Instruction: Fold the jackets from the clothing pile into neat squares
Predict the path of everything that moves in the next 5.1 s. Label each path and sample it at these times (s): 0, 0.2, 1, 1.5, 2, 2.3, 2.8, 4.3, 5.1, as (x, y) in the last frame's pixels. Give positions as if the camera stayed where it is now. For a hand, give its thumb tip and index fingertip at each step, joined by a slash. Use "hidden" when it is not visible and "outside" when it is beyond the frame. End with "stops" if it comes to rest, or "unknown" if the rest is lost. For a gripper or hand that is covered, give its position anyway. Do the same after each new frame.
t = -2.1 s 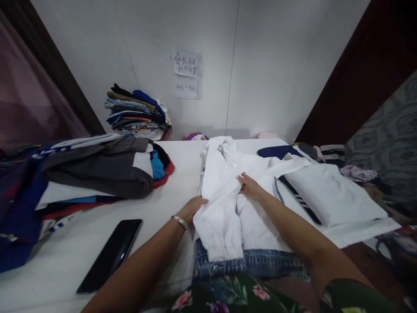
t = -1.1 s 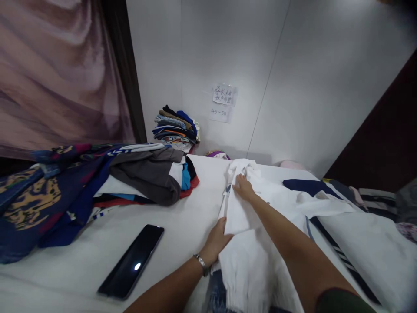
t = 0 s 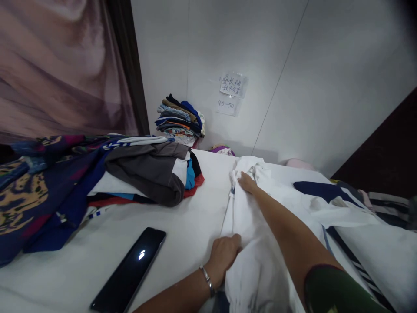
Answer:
white hooded jacket with denim hem: (257, 233) (259, 228) (284, 257) (283, 262) (283, 257) (284, 258) (275, 244) (268, 240) (264, 233)
left hand: (240, 249)/(239, 246) (240, 250)/(240, 244) (237, 239)/(237, 229) (233, 233)/(227, 216) (236, 241)/(232, 228) (233, 242)/(227, 226) (253, 254)/(252, 239) (256, 258)/(252, 234) (252, 254)/(250, 233)
right hand: (240, 179)/(241, 174) (245, 190)/(245, 181) outside outside outside/(246, 301) outside/(244, 307) outside/(289, 285) (276, 248)/(272, 229) (354, 206)/(355, 206)

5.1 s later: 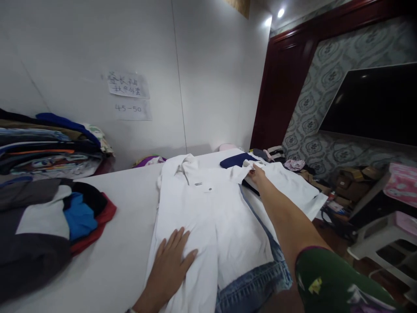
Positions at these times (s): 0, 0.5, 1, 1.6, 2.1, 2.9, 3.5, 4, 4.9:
white hooded jacket with denim hem: (210, 222) (210, 220) (211, 226) (200, 244) (209, 246) (199, 247) (193, 248) (195, 254) (202, 243)
left hand: (193, 252)/(190, 233) (193, 252)/(189, 234) (193, 250)/(189, 232) (196, 228)/(188, 217) (194, 212)/(197, 218) (170, 124)/(176, 119) (132, 146)/(140, 141) (181, 173)/(187, 169) (197, 248)/(195, 261)
right hand: (252, 164)/(252, 164) (260, 163)/(259, 159) (234, 177)/(236, 177) (213, 258)/(213, 254) (245, 245)/(235, 229) (256, 247)/(245, 222) (214, 254)/(205, 244) (217, 223)/(212, 216) (237, 237)/(228, 232)

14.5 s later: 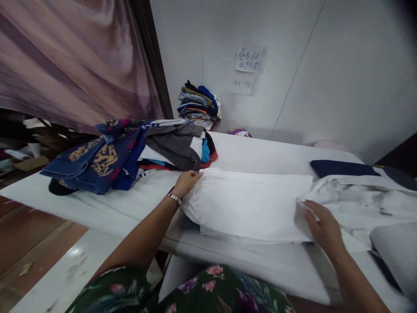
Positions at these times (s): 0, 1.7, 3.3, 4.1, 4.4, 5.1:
white hooded jacket with denim hem: (267, 207) (250, 210) hidden (241, 202) (243, 204) (246, 200)
left hand: (203, 173)/(198, 180) (198, 175)/(194, 182) (204, 189)/(217, 189) (220, 185)/(217, 175) (237, 172)/(232, 167) (251, 168)/(245, 169)
right hand: (306, 213)/(301, 204) (285, 177)/(286, 178) unknown

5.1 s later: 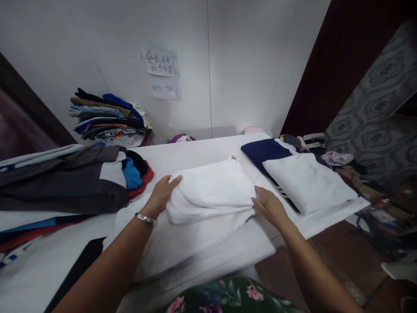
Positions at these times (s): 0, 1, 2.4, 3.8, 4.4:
white hooded jacket with denim hem: (192, 213) (186, 219) (182, 228) (179, 220) (178, 223)
left hand: (184, 179)/(182, 181) (171, 201)/(170, 196) (203, 209)/(201, 195) (191, 209)/(198, 200) (188, 215)/(197, 201)
right hand: (255, 199)/(253, 187) (217, 185)/(218, 177) (271, 207)/(268, 193) (263, 208)/(254, 194) (222, 164)/(221, 158)

